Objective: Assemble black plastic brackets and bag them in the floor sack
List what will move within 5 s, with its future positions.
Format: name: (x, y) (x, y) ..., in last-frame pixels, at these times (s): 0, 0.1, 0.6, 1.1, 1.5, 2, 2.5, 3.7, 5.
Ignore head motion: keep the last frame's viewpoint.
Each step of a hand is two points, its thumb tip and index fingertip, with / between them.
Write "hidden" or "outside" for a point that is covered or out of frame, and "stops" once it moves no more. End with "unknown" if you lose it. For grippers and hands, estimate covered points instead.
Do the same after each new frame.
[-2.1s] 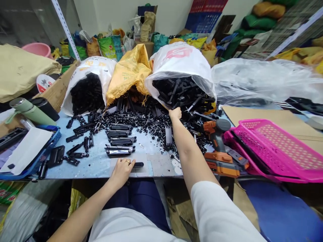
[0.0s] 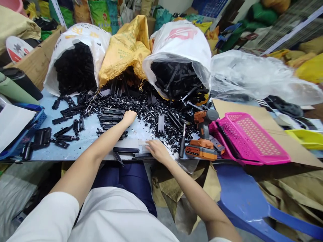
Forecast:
orange cordless drill: (204, 133) (204, 133) (204, 133) (204, 133) (204, 133) (204, 133) (204, 133) (204, 133) (134, 102)
bunch of black plastic brackets: (112, 121) (112, 121) (112, 121) (112, 121) (112, 121) (112, 121) (112, 121) (109, 129) (110, 132)
black hinged plastic bracket: (125, 151) (125, 151) (125, 150) (126, 150) (132, 150) (132, 152) (131, 155) hidden hidden
left hand: (134, 115)/(135, 116) (133, 115)/(135, 116) (113, 145)/(113, 146) (116, 147)/(114, 149) (133, 160)/(132, 147) (137, 158)/(135, 149) (127, 152)/(123, 153) (123, 131)/(117, 122) (128, 124)/(122, 115)
right hand: (146, 146)/(146, 142) (147, 134)/(147, 131) (142, 139)/(140, 137) (138, 149)/(137, 149) (139, 157)/(137, 147) (141, 157)/(135, 147) (137, 163)/(145, 155) unknown

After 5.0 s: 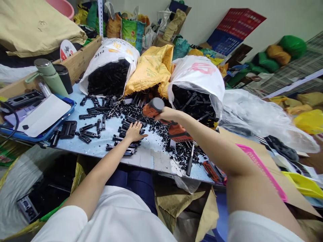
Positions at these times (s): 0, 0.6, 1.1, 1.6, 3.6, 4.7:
orange cordless drill: (167, 120) (148, 106) (141, 111) (141, 120) (167, 117) (159, 130)
left hand: (147, 134)/(142, 124) (146, 134)/(142, 124) (147, 135)/(140, 125) (140, 153)/(137, 137) (135, 129)/(136, 122) (132, 136)/(135, 128)
right hand: (155, 120)/(156, 119) (138, 112)/(141, 110) (134, 118)/(137, 118) (132, 128)/(133, 125) (158, 121)/(160, 121) (151, 136)/(153, 134)

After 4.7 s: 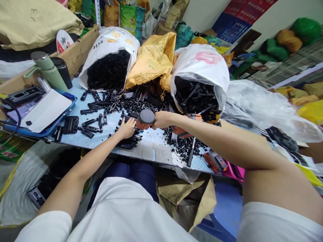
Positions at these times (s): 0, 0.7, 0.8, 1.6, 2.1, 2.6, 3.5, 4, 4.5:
orange cordless drill: (163, 123) (158, 136) (156, 136) (222, 149) (216, 149) stops
bunch of black plastic brackets: (129, 133) (129, 133) (129, 133) (129, 133) (129, 133) (131, 132) (131, 144) (44, 185) hidden
left hand: (135, 130)/(137, 122) (131, 148)/(132, 135) (131, 148)/(132, 136) (134, 147)/(133, 135) (115, 143)/(114, 141) (120, 143)/(118, 142) (125, 146)/(127, 144) (26, 173)/(38, 181) (71, 161)/(62, 168)
right hand: (155, 129)/(156, 127) (150, 143)/(151, 141) (149, 144)/(149, 142) (213, 138)/(216, 139) (214, 138)/(226, 138) (139, 118)/(136, 114) (136, 142)/(133, 132) (45, 189)/(59, 164) (102, 170)/(101, 165)

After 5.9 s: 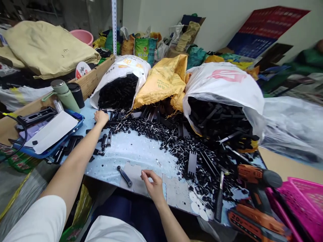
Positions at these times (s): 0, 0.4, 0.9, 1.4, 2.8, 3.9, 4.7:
short black plastic arm: (125, 176) (125, 176) (125, 176) hidden (144, 178) (143, 175) hidden
black hinged plastic bracket: hidden hidden hidden hidden (190, 145) (149, 174) (150, 185)
left hand: (106, 114)/(103, 114) (104, 116)/(99, 115) (108, 117)/(106, 114) (140, 186)/(151, 179) (143, 182)/(147, 174) (144, 181)/(147, 172) (142, 176)/(145, 166)
right hand: (143, 173)/(141, 174) (147, 184)/(144, 185) (149, 192)/(147, 193) (210, 204)/(210, 199) (193, 142)/(186, 145) (151, 182)/(147, 167) (156, 173)/(154, 162)

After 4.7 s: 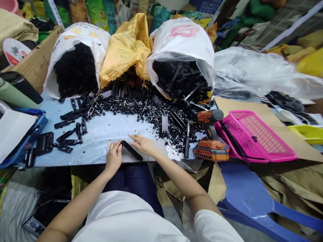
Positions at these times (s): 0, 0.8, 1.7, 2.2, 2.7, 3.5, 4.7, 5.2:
black hinged plastic bracket: (132, 151) (126, 149) (122, 149) (120, 149) (126, 146) (126, 146) (134, 146) (132, 148)
flat black plastic strip: hidden (169, 115) (139, 155) (137, 151) (141, 149) (145, 150) (141, 149) hidden
left hand: (121, 146)/(122, 137) (130, 151)/(129, 140) (137, 161)/(133, 147) (134, 155)/(129, 147) (117, 114)/(117, 112) (115, 140)/(115, 145) (133, 153)/(129, 142) (136, 154)/(133, 145)
right hand: (133, 139)/(130, 131) (166, 108)/(165, 111) (142, 158)/(145, 155) (140, 153)/(143, 149) (143, 152)/(145, 147) (136, 132)/(135, 127) (136, 153)/(136, 140) (139, 152)/(134, 143)

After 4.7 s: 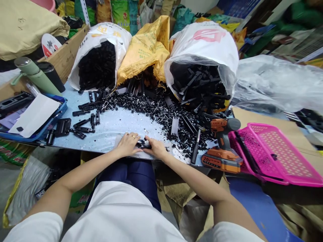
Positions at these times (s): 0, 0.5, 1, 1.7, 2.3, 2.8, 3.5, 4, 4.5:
black hinged plastic bracket: (141, 143) (139, 145) (138, 148) (142, 188) (129, 114) stops
short black plastic arm: hidden hidden hidden hidden hidden hidden (125, 132) (129, 137) (132, 135)
long black plastic channel: hidden hidden hidden hidden (143, 84) (139, 116) (137, 137) (138, 137) (141, 136)
left hand: (140, 149)/(138, 138) (142, 150)/(140, 142) (135, 142)/(130, 144) unknown
right hand: (143, 149)/(144, 137) (145, 149)/(142, 140) (144, 153)/(152, 149) (140, 165)/(130, 154) (141, 86)/(144, 82) (137, 117)/(137, 112) (137, 140)/(136, 133) (138, 141)/(135, 130) (138, 141)/(136, 128)

